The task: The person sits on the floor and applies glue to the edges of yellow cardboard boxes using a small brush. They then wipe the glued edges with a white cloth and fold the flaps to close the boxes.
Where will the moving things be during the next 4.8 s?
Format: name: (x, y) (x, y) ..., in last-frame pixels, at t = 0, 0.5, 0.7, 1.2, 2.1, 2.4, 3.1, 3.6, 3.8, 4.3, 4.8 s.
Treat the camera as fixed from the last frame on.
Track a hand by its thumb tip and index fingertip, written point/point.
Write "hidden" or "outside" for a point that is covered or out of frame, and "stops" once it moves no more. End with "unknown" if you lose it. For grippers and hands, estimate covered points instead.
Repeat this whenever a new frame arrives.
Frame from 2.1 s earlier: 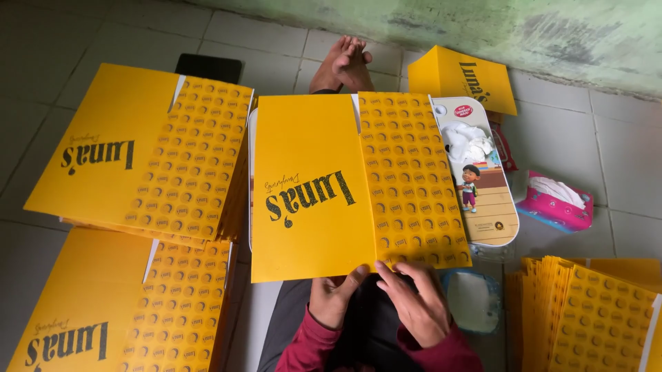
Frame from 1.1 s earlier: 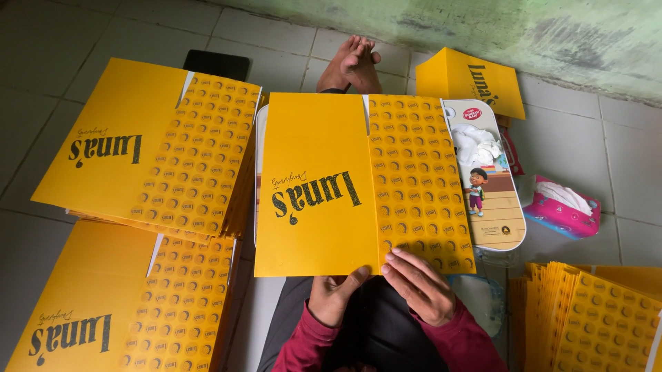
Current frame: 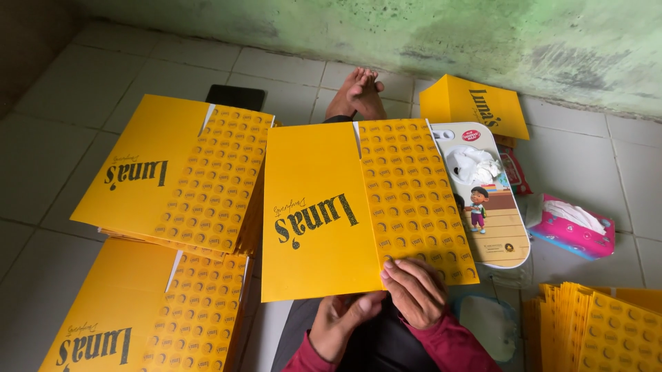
yellow Luna's cardboard box: (362, 207) (363, 205) (365, 207) (366, 202) (362, 196) (362, 191) (362, 192) (362, 196) (361, 197) (366, 198) (369, 199)
left hand: (372, 302)/(381, 289) (369, 287)/(381, 282) (384, 313)/(399, 307) (365, 217)/(370, 203) (376, 221)/(372, 211) (378, 220)/(374, 188) (379, 223)/(375, 195) (379, 228)/(374, 183) (379, 231)/(376, 187) stops
right hand: (384, 272)/(382, 273) (388, 274)/(383, 268) (388, 276)/(386, 270) (388, 269)/(384, 270) (383, 264)/(379, 265) (386, 261)/(376, 259) (386, 274)/(377, 264) (385, 280)/(374, 268) (383, 282)/(373, 271) (385, 159)/(368, 154) (379, 144)/(372, 150)

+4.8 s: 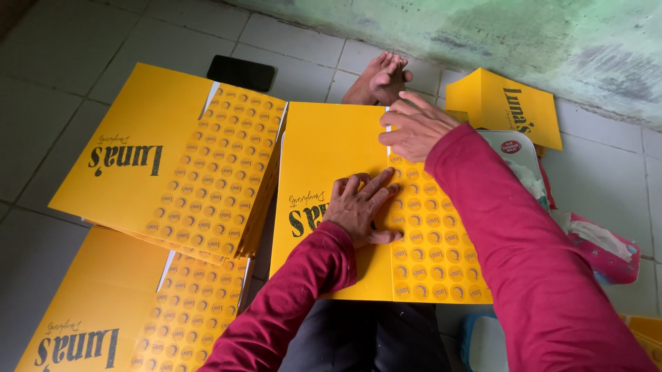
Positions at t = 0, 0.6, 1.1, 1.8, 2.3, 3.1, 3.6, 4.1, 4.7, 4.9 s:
yellow Luna's cardboard box: (383, 199) (383, 196) (381, 197) (382, 197) (384, 197) (386, 194) (388, 192) (382, 185) stops
small white tissue wad: hidden hidden hidden hidden hidden hidden hidden (529, 184) (405, 270) (397, 252)
left hand: (398, 237)/(395, 190) (398, 237)/(396, 187) (399, 236)/(395, 187) (402, 239)/(399, 175) (399, 239)/(399, 175) (401, 235)/(398, 171) (387, 232)/(393, 180) (392, 207)/(401, 172) (398, 231)/(396, 160) (385, 191)/(392, 167)
right hand: (399, 138)/(389, 143) (414, 109)/(405, 103) (394, 102)/(408, 108) (396, 106)/(413, 108) (419, 145)/(423, 139) (395, 283)/(396, 279) (395, 291)/(397, 282) (521, 193)/(532, 174) (408, 283)/(401, 270) (405, 254)/(396, 259)

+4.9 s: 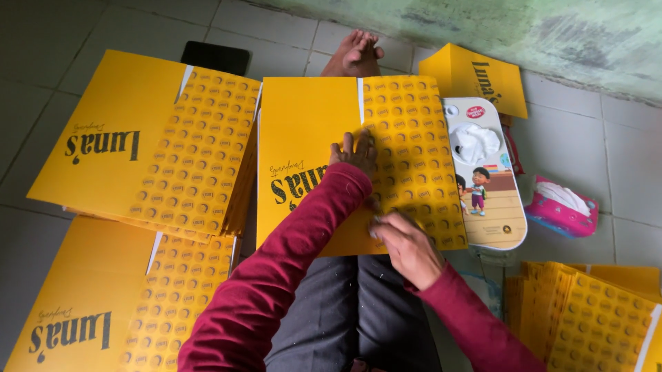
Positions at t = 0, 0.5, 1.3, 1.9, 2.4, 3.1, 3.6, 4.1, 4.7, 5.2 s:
small white tissue wad: (374, 228) (371, 236) (375, 237) (369, 150) (397, 250) (412, 229) (377, 238) (395, 235) (398, 252) (397, 249)
left hand: (363, 173)/(368, 150) (352, 149)/(366, 144) (344, 146)/(364, 136) (340, 148)/(360, 135) (371, 187)/(373, 145) (370, 184)/(368, 149) (371, 184)/(368, 150) (372, 187)/(368, 151) (370, 187)/(369, 151) (381, 208)/(370, 147)
right hand: (382, 229)/(373, 235) (378, 240)/(369, 235) (385, 241)/(372, 237) (376, 150)/(367, 151) (403, 258)/(398, 245) (418, 239)/(410, 225) (382, 247)/(373, 232) (388, 273)/(381, 244) (400, 270)/(383, 261) (416, 263)/(384, 253)

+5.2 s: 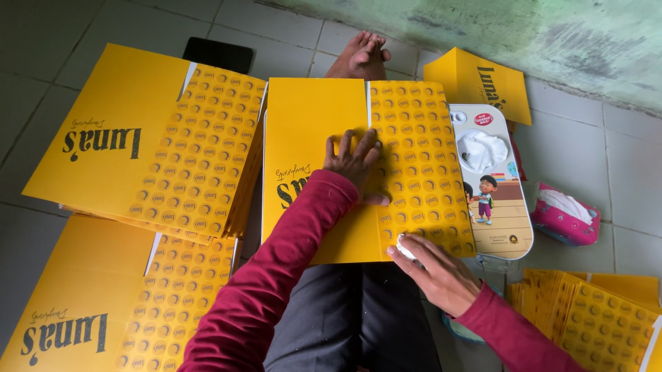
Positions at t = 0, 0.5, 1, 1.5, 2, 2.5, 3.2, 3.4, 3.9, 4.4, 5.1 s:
yellow Luna's cardboard box: (364, 168) (367, 165) (367, 163) (368, 160) (367, 161) (369, 163) (369, 160) (368, 157) (367, 159) (362, 154) (362, 156)
small white tissue wad: (404, 247) (376, 203) (378, 208) (376, 177) (374, 171) (377, 176) (376, 133) (386, 187) (371, 120) (385, 231) (382, 234)
left hand: (388, 206)/(378, 145) (384, 185)/(379, 146) (367, 148)/(376, 142) (363, 140)/(372, 128) (353, 137)/(374, 118) (345, 139)/(357, 103) (351, 133)/(353, 111) (350, 132)/(355, 111) (351, 142)/(358, 117) (371, 143)/(369, 120) (379, 149)/(368, 119)
right hand: (423, 261)/(392, 250) (375, 210)/(371, 206) (375, 220)/(374, 213) (380, 187)/(373, 189) (377, 179)/(369, 181) (380, 186)/(371, 183) (386, 137)/(373, 132) (393, 194)/(382, 191) (380, 129)/(371, 124) (390, 240)/(380, 237) (387, 245)/(375, 241)

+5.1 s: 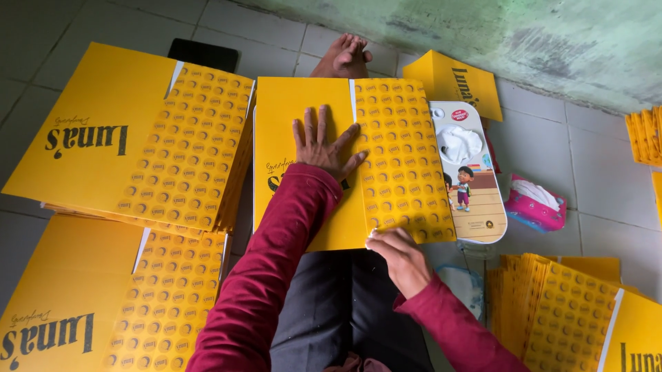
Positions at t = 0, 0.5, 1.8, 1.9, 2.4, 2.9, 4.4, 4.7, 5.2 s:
yellow Luna's cardboard box: (350, 162) (351, 161) (349, 162) (348, 162) (347, 163) (346, 162) (350, 168) (349, 168) (343, 181)
small white tissue wad: (372, 238) (364, 191) (382, 221) (376, 229) (382, 181) (365, 223) (370, 229) (358, 147) (451, 144)
left hand: (366, 155)/(355, 126) (365, 155)/(355, 126) (364, 156)/(353, 128) (363, 157)/(353, 128) (362, 157)/(354, 125) (361, 157)/(353, 127) (342, 145)/(341, 124) (343, 155)/(339, 132) (338, 294)/(345, 295)
right hand: (377, 248)/(365, 245) (371, 198)/(359, 198) (387, 233)/(377, 223) (382, 239)/(370, 230) (383, 193)/(376, 183) (370, 233)/(360, 228) (373, 235)/(366, 232) (355, 152)/(356, 144) (452, 141)/(454, 144)

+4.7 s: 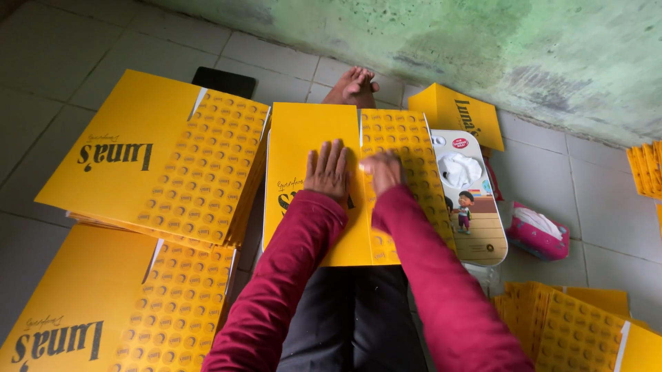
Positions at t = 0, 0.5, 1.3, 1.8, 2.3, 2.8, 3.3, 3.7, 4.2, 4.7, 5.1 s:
yellow Luna's cardboard box: (357, 183) (351, 192) (323, 237) (97, 361) (105, 341) (158, 296) stops
yellow Luna's cardboard box: (602, 336) (602, 336) (602, 336) (602, 336) (602, 336) (602, 336) outside (609, 368) (504, 298) (414, 249) (457, 249)
small white tissue wad: (365, 165) (454, 165) hidden hidden hidden hidden hidden hidden hidden hidden hidden
left hand: (352, 172)/(348, 150) (343, 298)/(349, 301) (290, 291)/(296, 286) outside outside (283, 319)/(295, 307) (455, 342)/(452, 322) (457, 259)/(503, 270) (293, 308)/(282, 283) unknown
right hand: (363, 169)/(364, 162) (454, 163)/(456, 165) (436, 240)/(419, 243) (221, 316)/(221, 295) (213, 299)/(232, 265) (308, 311)/(303, 290) outside outside (498, 233)/(476, 224) (370, 332)/(376, 285) (367, 317)/(387, 274)

